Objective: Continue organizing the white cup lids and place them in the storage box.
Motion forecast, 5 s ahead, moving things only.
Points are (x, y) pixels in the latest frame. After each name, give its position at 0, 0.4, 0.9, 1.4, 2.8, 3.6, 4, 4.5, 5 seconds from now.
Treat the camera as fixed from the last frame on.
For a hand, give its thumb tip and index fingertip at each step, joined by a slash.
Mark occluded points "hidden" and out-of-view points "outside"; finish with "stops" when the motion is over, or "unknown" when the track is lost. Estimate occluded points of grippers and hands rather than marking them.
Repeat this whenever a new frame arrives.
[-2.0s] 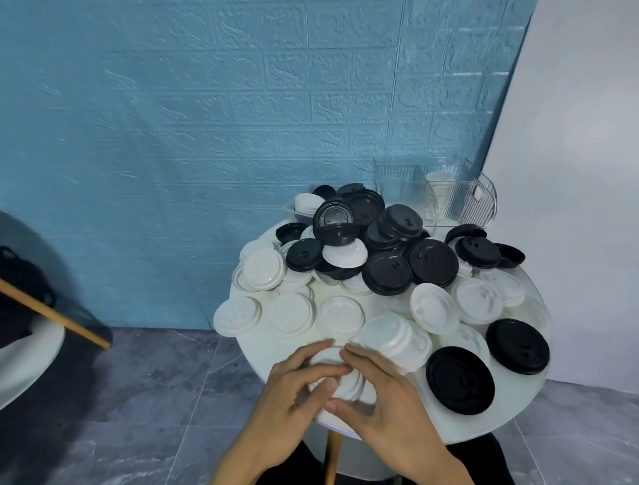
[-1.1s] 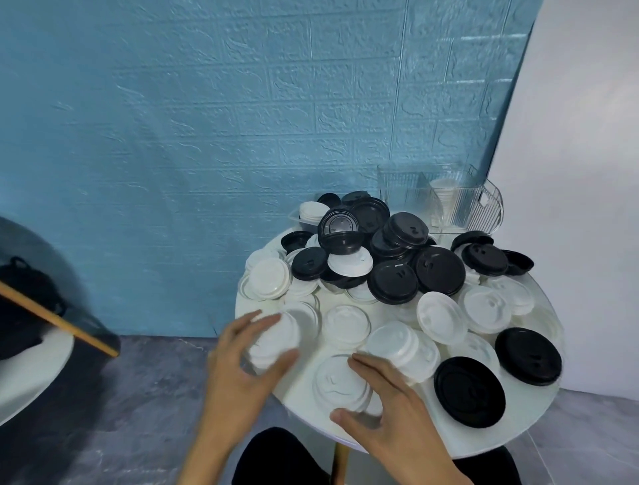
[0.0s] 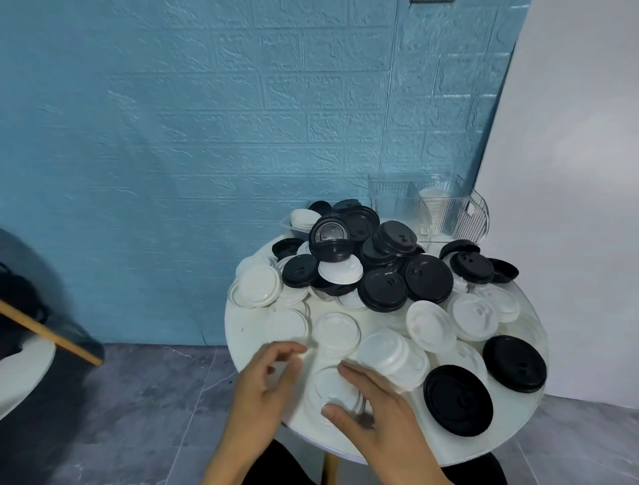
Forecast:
white cup lid: (288, 327) (292, 328) (326, 377) (328, 391) (334, 391) hidden hidden hidden hidden
white cup lid: (336, 333) (336, 333) (336, 333) (336, 333) (343, 331) (329, 395) (333, 390) stops
left hand: (302, 356)/(306, 348) (307, 348)/(297, 312) (339, 417)/(326, 366) (355, 430)/(335, 387) (360, 348)/(355, 316) (334, 430)/(347, 374) (337, 418)/(355, 370) (336, 353)/(326, 329) (354, 352)/(354, 324)
right hand: (322, 410)/(334, 362) (324, 415)/(329, 366) (317, 422)/(335, 358) (318, 446)/(338, 357) (320, 436)/(333, 370) (323, 432)/(348, 348) (327, 436)/(344, 350) (318, 429)/(336, 355) (321, 430)/(332, 357)

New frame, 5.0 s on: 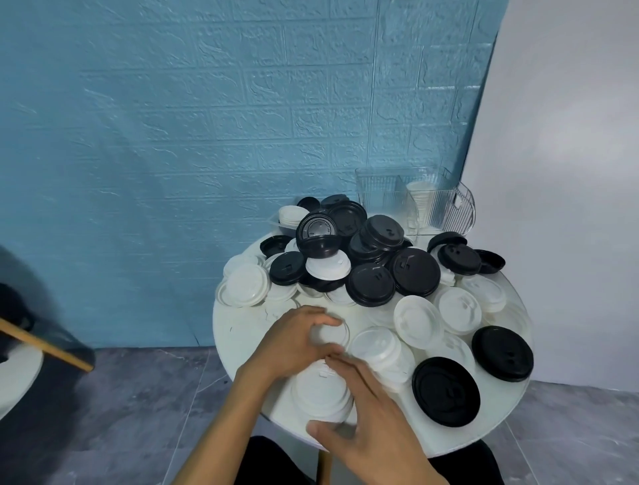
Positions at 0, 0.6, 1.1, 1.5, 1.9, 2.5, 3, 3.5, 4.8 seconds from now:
stack of white cup lids: (321, 395) (328, 398) (327, 395) (319, 385) (319, 383) (315, 374) (320, 377) (321, 373) (313, 377)
white cup lid: (329, 333) (317, 381) (322, 384) (316, 379) (317, 378) (311, 369) hidden hidden hidden
white cup lid: (374, 347) (374, 347) (374, 347) (374, 347) (367, 349) (337, 341) (320, 364) (320, 364) hidden
white cup lid: hidden hidden hidden hidden hidden hidden (384, 351) (377, 362) (314, 364)
left hand: (344, 348)/(343, 320) (332, 411)/(330, 361) (337, 417)/(341, 371) (329, 414)/(336, 371) (329, 413)/(336, 364) (337, 405)/(303, 331) (342, 402)/(324, 351) (341, 401)/(325, 355) (331, 406)/(311, 343)
right hand: (309, 428)/(320, 355) (306, 426)/(333, 343) (315, 425)/(330, 350) (355, 402)/(338, 359) (347, 363)/(348, 329) (334, 365)/(336, 339) (331, 384)/(321, 355) (365, 384)/(371, 347) (297, 391)/(297, 355)

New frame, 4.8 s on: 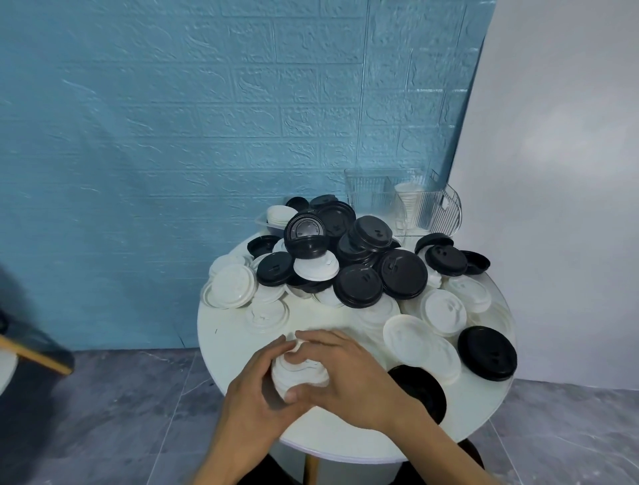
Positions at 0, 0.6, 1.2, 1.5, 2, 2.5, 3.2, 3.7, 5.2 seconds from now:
stack of white cup lids: (299, 379) (300, 372) (300, 371) (295, 373) (292, 372) (299, 371) (303, 367) (302, 368) (296, 372)
white cup lid: hidden (350, 364) (346, 355) (319, 343) (291, 359) (303, 357) (303, 357) (301, 357) hidden
white cup lid: (409, 340) (409, 340) (409, 340) (409, 340) (409, 340) (409, 340) (412, 334) (370, 330) (296, 359)
left hand: (317, 408)/(298, 345) (316, 402)/(293, 347) (317, 404)/(294, 345) (318, 404)/(286, 337) (318, 405)/(277, 323) (319, 404)/(304, 340) (321, 404)/(305, 342) (323, 403)/(304, 342) (315, 404)/(290, 331)
right hand: (283, 394)/(283, 356) (329, 378)/(329, 317) (329, 367)/(327, 324) (298, 360)/(302, 310) (270, 386)/(273, 343) (286, 366)/(298, 319) (382, 344)/(387, 309) (336, 346)/(340, 303) (280, 383)/(276, 354)

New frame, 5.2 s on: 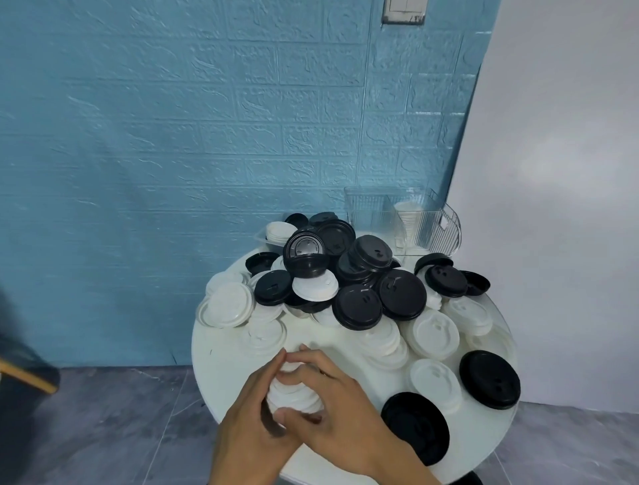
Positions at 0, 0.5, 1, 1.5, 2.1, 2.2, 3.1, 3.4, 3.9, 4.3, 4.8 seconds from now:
upturned black cup lid: (415, 428) (415, 428) (372, 409) (362, 390) (353, 372) stops
white cup lid: (435, 385) (435, 385) (435, 385) (435, 385) (431, 384) (427, 387) (300, 392) stops
left hand: (314, 435)/(288, 355) (324, 429)/(290, 358) (317, 435)/(291, 362) (322, 437)/(293, 366) (326, 429)/(298, 365) (321, 436)/(297, 367) (316, 440)/(288, 358) (308, 434)/(286, 346) (319, 402)/(304, 342) (323, 405)/(306, 353) (324, 406)/(306, 352)
right hand: (277, 411)/(274, 379) (348, 406)/(344, 361) (338, 400)/(334, 391) (320, 355)/(312, 348) (403, 388)/(404, 364) (399, 394)/(401, 370) (277, 394)/(271, 369) (274, 412)/(270, 395) (290, 394)/(274, 376) (409, 346)/(439, 302) (416, 353)/(437, 310)

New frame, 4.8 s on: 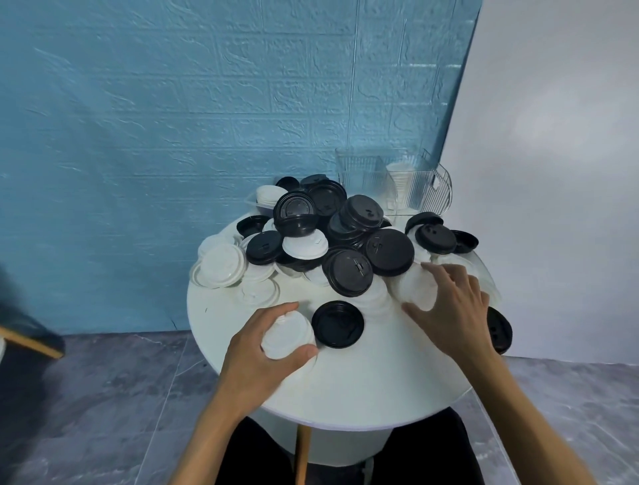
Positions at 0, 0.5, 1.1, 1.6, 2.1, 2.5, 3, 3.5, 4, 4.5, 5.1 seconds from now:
white cup lid: (417, 287) (304, 317) (288, 330) (287, 329) (287, 328) (287, 327) hidden hidden hidden hidden hidden
white cup lid: (305, 245) (305, 245) (305, 245) (304, 244) (306, 246) (330, 262) (286, 323) stops
left hand: (314, 351)/(297, 304) (312, 352)/(286, 297) (303, 358)/(285, 301) (311, 348)/(283, 298) (310, 350)/(283, 298) (312, 349)/(283, 298) (303, 355)/(272, 288) (312, 357)/(286, 301) stops
right hand: (403, 306)/(424, 265) (290, 341)/(292, 283) (270, 357)/(270, 318) (289, 247)/(309, 228) (283, 253)/(315, 215) (308, 274)/(333, 235) (267, 343)/(269, 303) (275, 349)/(271, 315) (415, 284)/(431, 251) (434, 272)/(455, 258) (452, 276)/(477, 260)

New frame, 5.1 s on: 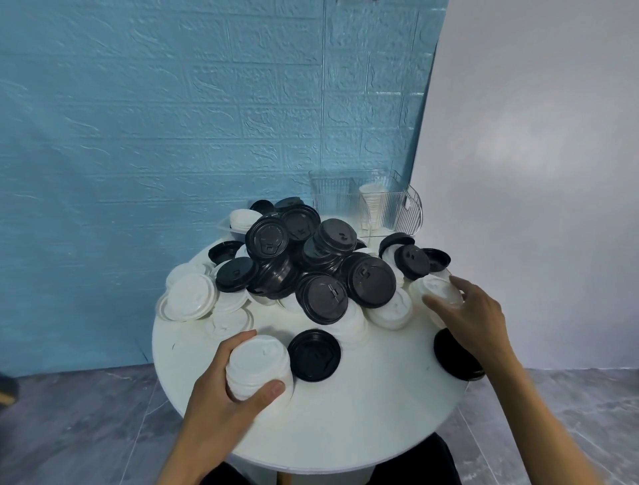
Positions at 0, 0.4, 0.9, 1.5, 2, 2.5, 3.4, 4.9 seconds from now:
white cup lid: (440, 292) (368, 306) (249, 361) (250, 362) (252, 362) (254, 361) (256, 361) hidden
black cup lid: (456, 356) (456, 356) (456, 356) (456, 356) (450, 353) (363, 373) stops
white cup lid: hidden (424, 297) (424, 297) (424, 297) (424, 297) (424, 297) (439, 313) (231, 372)
right hand: (426, 297)/(449, 279) (363, 325)/(373, 291) (240, 391)/(246, 342) (384, 324)/(391, 291) (431, 360)/(443, 329) (341, 387)/(349, 354) (419, 324)/(431, 295) (242, 386)/(236, 355)

